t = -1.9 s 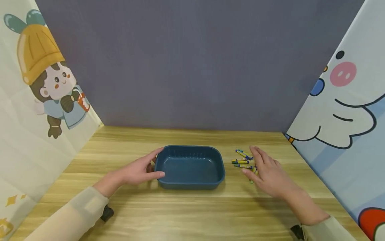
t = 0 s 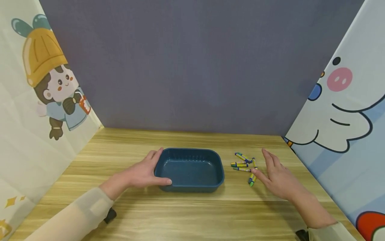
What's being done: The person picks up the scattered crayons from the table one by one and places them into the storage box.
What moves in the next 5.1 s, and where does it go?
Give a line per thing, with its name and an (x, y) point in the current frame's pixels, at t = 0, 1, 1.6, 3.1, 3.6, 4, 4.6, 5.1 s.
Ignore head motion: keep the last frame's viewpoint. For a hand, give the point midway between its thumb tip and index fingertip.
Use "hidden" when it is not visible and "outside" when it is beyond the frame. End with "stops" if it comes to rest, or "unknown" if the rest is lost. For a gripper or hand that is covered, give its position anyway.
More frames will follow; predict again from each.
right hand: (261, 160) (270, 158) (273, 157) (259, 163) (261, 166) (261, 167) (263, 170) (265, 167)

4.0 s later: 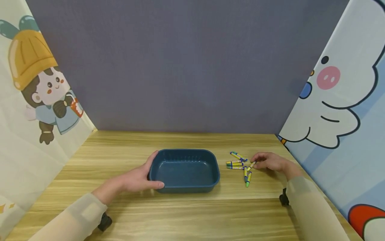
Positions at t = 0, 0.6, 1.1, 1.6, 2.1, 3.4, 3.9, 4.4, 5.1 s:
yellow-tipped crayon: (251, 165) (251, 166) (251, 162) (241, 158) (227, 157) (198, 152) (183, 155) (175, 158) (169, 162)
right hand: (255, 166) (258, 168) (260, 165) (248, 161) (234, 160) (206, 155) (190, 157) (181, 158) (174, 163)

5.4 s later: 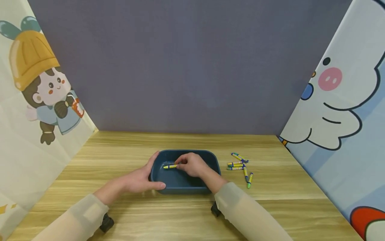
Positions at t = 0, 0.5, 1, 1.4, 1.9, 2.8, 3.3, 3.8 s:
right hand: (177, 167) (178, 168) (178, 168) (178, 168) (178, 168) (182, 159) (213, 156) (245, 167)

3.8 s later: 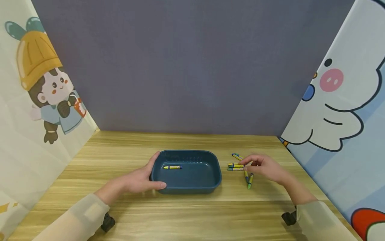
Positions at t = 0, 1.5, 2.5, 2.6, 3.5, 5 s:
green-tipped crayon: (250, 181) (250, 182) (250, 182) (249, 181) (234, 162) (187, 156)
right hand: (245, 168) (254, 183) (253, 183) (253, 182) (240, 165) (192, 158)

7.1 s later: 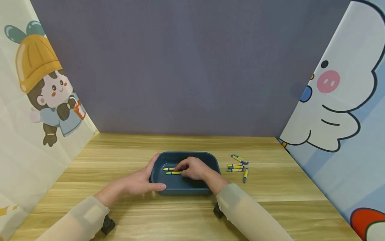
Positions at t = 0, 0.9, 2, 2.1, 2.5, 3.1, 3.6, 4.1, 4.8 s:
right hand: (179, 174) (177, 173) (185, 159) (188, 158) (223, 155) (248, 171) (249, 175) stops

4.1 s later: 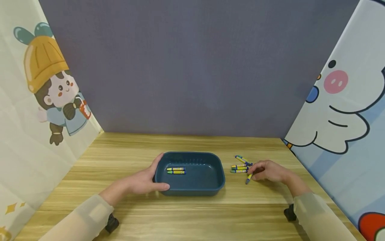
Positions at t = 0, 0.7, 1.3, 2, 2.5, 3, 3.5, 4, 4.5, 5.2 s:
blue-tipped crayon: (250, 177) (249, 178) (243, 172) (232, 158) (216, 158) (199, 163) (186, 169) (179, 173) (177, 175) (176, 175)
right hand: (253, 178) (253, 179) (251, 172) (239, 161) (223, 160) (205, 164) (191, 170) (183, 174) (181, 176) (181, 177)

